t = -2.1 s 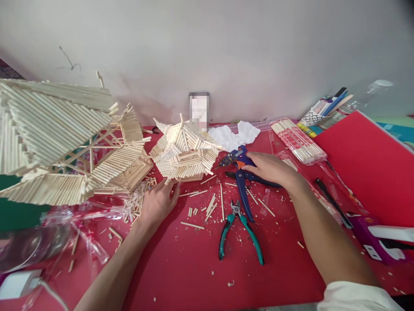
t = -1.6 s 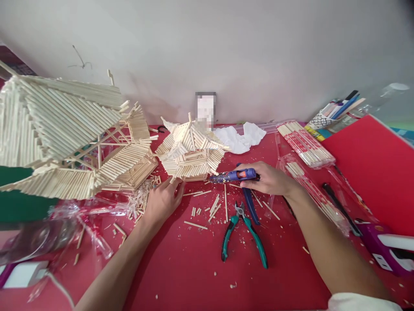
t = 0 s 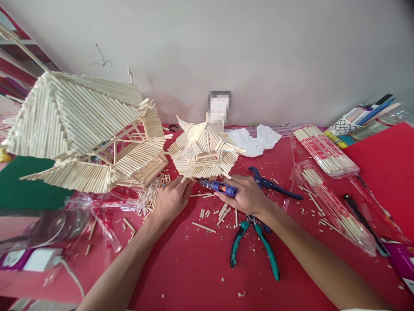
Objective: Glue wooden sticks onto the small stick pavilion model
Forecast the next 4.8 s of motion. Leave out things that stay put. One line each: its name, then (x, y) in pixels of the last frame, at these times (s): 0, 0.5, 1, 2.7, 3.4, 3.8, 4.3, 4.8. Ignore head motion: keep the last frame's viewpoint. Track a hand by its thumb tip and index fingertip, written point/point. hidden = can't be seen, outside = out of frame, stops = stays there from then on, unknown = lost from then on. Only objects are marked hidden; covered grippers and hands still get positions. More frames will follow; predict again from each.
blue hot glue gun: (221, 187) (223, 187) (228, 189) (259, 161) stops
right hand: (217, 191)/(220, 189) (219, 190)/(223, 189) (222, 194)/(225, 190) (266, 172)/(269, 166) (224, 207)/(219, 212) (212, 192)/(207, 196) (206, 185)/(202, 185) (202, 183)/(192, 178)

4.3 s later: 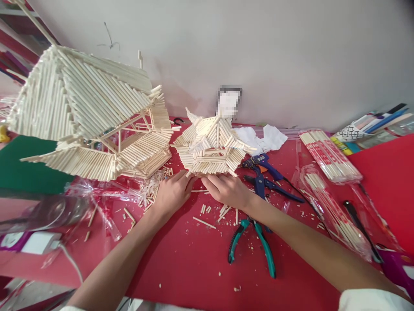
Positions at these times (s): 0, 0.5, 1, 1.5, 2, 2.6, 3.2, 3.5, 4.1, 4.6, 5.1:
right hand: (209, 181)/(206, 181) (206, 179)/(195, 173) (219, 188)/(212, 187) (212, 192)/(202, 175) (208, 191)/(197, 173) stops

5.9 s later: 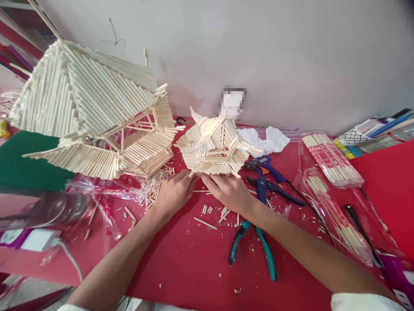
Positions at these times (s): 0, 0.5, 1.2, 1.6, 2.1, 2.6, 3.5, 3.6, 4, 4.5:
right hand: (212, 182)/(198, 175) (211, 181)/(198, 175) (211, 180)/(199, 172) (210, 179)/(199, 171) (213, 185)/(206, 181) (216, 187)/(204, 177) stops

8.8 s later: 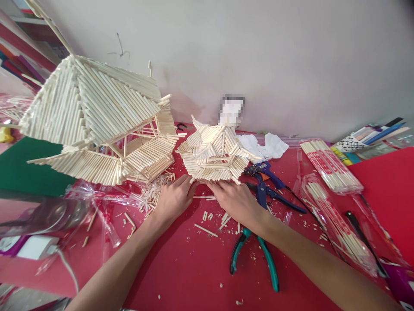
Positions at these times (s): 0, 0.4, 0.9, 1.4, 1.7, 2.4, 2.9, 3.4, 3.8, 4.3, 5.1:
right hand: (221, 189)/(204, 180) (222, 189)/(203, 179) (224, 189)/(203, 179) (222, 190)/(207, 179) (220, 191)/(204, 180) (220, 191)/(203, 181) (223, 191)/(204, 180) (223, 191)/(203, 178) (223, 191)/(204, 179) (225, 191)/(205, 179) (247, 205)/(236, 200)

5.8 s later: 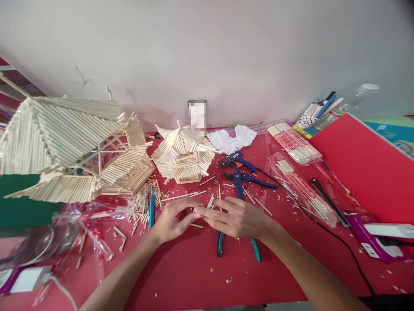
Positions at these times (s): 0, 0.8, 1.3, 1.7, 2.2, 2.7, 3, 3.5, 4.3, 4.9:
left hand: (200, 214)/(202, 211) (190, 216)/(199, 217) (200, 223)/(212, 215) (198, 216)/(193, 223) (185, 207)/(178, 211) (188, 216)/(192, 209) (189, 215)/(193, 208) (197, 208)/(199, 204) (193, 199)/(191, 209) (194, 205)/(201, 202)
right hand: (212, 217)/(207, 217) (212, 220)/(210, 219) (210, 227)/(208, 227) (206, 229)/(205, 230) (225, 211)/(215, 208) (230, 205)/(216, 200) (228, 207)/(217, 204) (218, 216)/(204, 211) (215, 210)/(202, 206) (213, 210)/(197, 203)

